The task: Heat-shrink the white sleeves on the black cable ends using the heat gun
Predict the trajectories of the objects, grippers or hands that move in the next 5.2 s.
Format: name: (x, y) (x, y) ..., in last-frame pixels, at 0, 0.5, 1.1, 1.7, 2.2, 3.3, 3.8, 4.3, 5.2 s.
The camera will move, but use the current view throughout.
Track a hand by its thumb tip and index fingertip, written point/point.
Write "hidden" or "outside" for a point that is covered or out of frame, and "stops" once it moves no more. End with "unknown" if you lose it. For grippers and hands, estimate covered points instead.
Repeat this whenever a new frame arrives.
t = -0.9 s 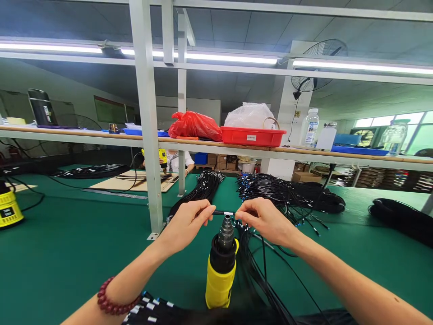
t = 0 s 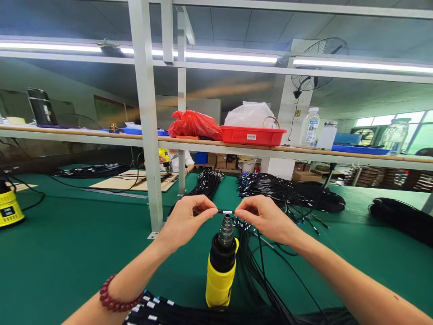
black cable with white sleeve and blue tip: (227, 212) (228, 211) (230, 213) (227, 211) (227, 215) (230, 210) (265, 242) stops
left hand: (219, 208)/(217, 215) (219, 210)/(218, 213) (221, 208)/(210, 224) (219, 207)/(212, 219) (218, 202)/(203, 227) (216, 207)/(217, 209) (174, 287)/(178, 283) (160, 296)/(173, 295) (169, 298)/(175, 292)
right hand: (237, 212)/(238, 222) (238, 212)/(237, 218) (238, 211)/(241, 223) (235, 213)/(241, 221) (238, 214)/(242, 230) (236, 210)/(243, 218) (271, 244)/(272, 242) (267, 258)/(267, 255) (270, 262)/(267, 260)

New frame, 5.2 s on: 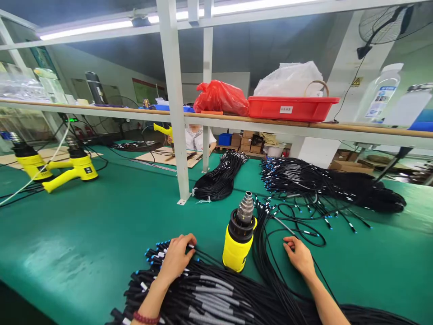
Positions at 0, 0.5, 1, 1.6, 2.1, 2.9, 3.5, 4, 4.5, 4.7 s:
black cable with white sleeve and blue tip: (196, 250) (194, 247) (196, 245) (232, 241) (259, 190) (249, 188) stops
left hand: (192, 250)/(196, 246) (191, 247)/(195, 241) (194, 243)/(196, 245) (229, 238)/(218, 254) (230, 184)/(227, 199) (240, 180)/(228, 198) (242, 182)/(233, 195) stops
right hand: (286, 243)/(284, 241) (285, 245)/(284, 243) (286, 241)/(284, 241) (265, 247)/(255, 233) (266, 187)/(277, 200) (257, 189)/(264, 196) (256, 189)/(261, 195) (259, 188)/(257, 197) stops

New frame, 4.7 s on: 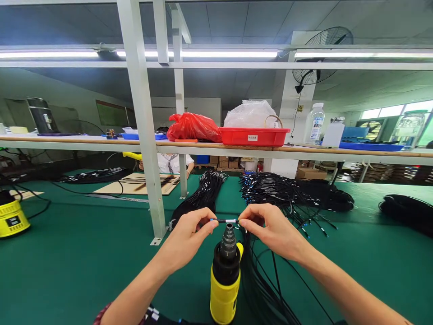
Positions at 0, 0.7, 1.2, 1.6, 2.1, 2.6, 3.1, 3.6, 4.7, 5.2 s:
black cable with white sleeve and blue tip: (230, 221) (230, 221) (230, 222) (228, 223) (229, 221) (230, 222) (230, 223) (230, 223) (265, 245) (264, 245)
left hand: (220, 219)/(217, 232) (218, 218)/(216, 226) (218, 217)/(215, 226) (216, 212)/(208, 236) (219, 217)/(216, 225) (219, 218)/(216, 227) (220, 216)/(214, 233) (216, 211)/(208, 238) outside/(191, 321) outside
right hand: (241, 222)/(239, 229) (241, 223)/(241, 229) (240, 223)/(242, 231) (243, 224)/(244, 238) (242, 225)/(246, 232) (241, 225)/(245, 234) (243, 225)/(249, 238) (242, 221)/(249, 242) (267, 251)/(276, 260) (267, 256)/(274, 263)

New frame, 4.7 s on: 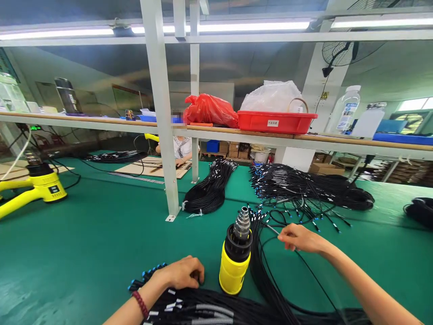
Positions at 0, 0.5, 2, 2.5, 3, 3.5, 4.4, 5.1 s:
black cable with white sleeve and blue tip: hidden (205, 290) (254, 245) (250, 220) (247, 209) (247, 206) stops
left hand: (195, 287)/(202, 285) (195, 292)/(201, 290) (249, 233)/(239, 247) (240, 220)/(229, 229) (234, 198)/(222, 220) (236, 199)/(227, 215) (236, 203)/(230, 208) (235, 198)/(228, 212)
right hand: (277, 236)/(285, 245) (276, 241)/(283, 248) (271, 266)/(257, 255) (262, 217)/(280, 230) (254, 207)/(272, 213) (253, 205)/(270, 210) (255, 205)/(261, 213) (257, 206)/(261, 216)

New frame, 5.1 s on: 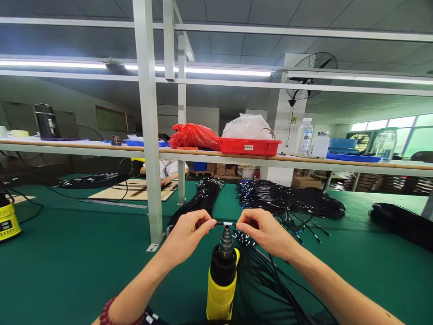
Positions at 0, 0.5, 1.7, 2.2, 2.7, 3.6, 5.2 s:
black cable with white sleeve and blue tip: (228, 223) (227, 224) (228, 226) (229, 224) (228, 223) (228, 224) (263, 255)
left hand: (218, 218)/(212, 232) (216, 218)/(212, 233) (217, 217)/(211, 237) (219, 216)/(214, 231) (220, 219)/(215, 228) (218, 221)/(216, 224) outside
right hand: (238, 224)/(242, 233) (237, 223)/(238, 235) (236, 220)/(239, 238) (238, 225)/(238, 234) (238, 226)/(237, 232) (237, 227)/(240, 233) (261, 249)/(264, 256)

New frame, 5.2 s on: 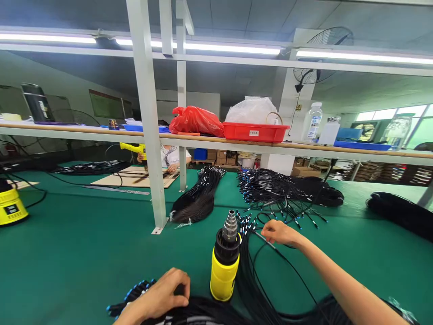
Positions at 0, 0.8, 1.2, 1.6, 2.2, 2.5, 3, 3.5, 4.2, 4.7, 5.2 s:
black cable with white sleeve and blue tip: hidden (187, 266) (239, 229) (233, 216) (233, 209) stops
left hand: (184, 304)/(187, 300) (195, 263)/(178, 274) (234, 225)/(224, 241) (225, 214)/(206, 231) (223, 203)/(215, 220) (224, 205)/(217, 217) (223, 209)/(219, 213) (223, 202)/(218, 219) (223, 201)/(215, 220) (223, 206)/(218, 212) (221, 201)/(214, 220)
right hand: (262, 233)/(265, 239) (265, 220)/(261, 223) (243, 231)/(250, 243) (242, 214)/(255, 221) (240, 208)/(252, 214) (239, 209)/(250, 213) (240, 209)/(245, 216) (241, 208)/(243, 217) (242, 207)/(243, 218) (242, 210)/(244, 216) (243, 206)/(244, 220)

